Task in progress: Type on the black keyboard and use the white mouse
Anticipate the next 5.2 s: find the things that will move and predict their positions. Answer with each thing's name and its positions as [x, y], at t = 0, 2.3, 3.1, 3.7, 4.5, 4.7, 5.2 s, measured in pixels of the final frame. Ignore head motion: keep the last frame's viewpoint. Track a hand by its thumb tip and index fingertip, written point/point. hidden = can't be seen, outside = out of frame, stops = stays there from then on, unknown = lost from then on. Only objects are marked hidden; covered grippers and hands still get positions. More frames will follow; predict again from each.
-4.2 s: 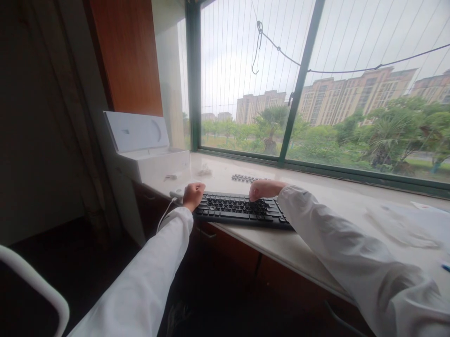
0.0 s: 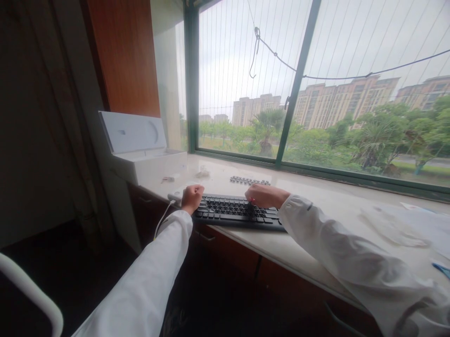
right hand: [255, 201]/[254, 206] [248, 198]/[254, 195] [253, 205]/[250, 202] stops

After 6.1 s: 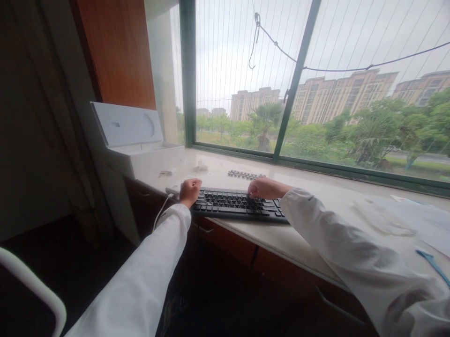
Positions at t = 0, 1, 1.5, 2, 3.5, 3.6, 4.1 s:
left hand: [199, 182]/[197, 190] [199, 182]/[196, 190] [199, 181]/[197, 190] [200, 182]/[197, 190] [251, 195]/[244, 193] stops

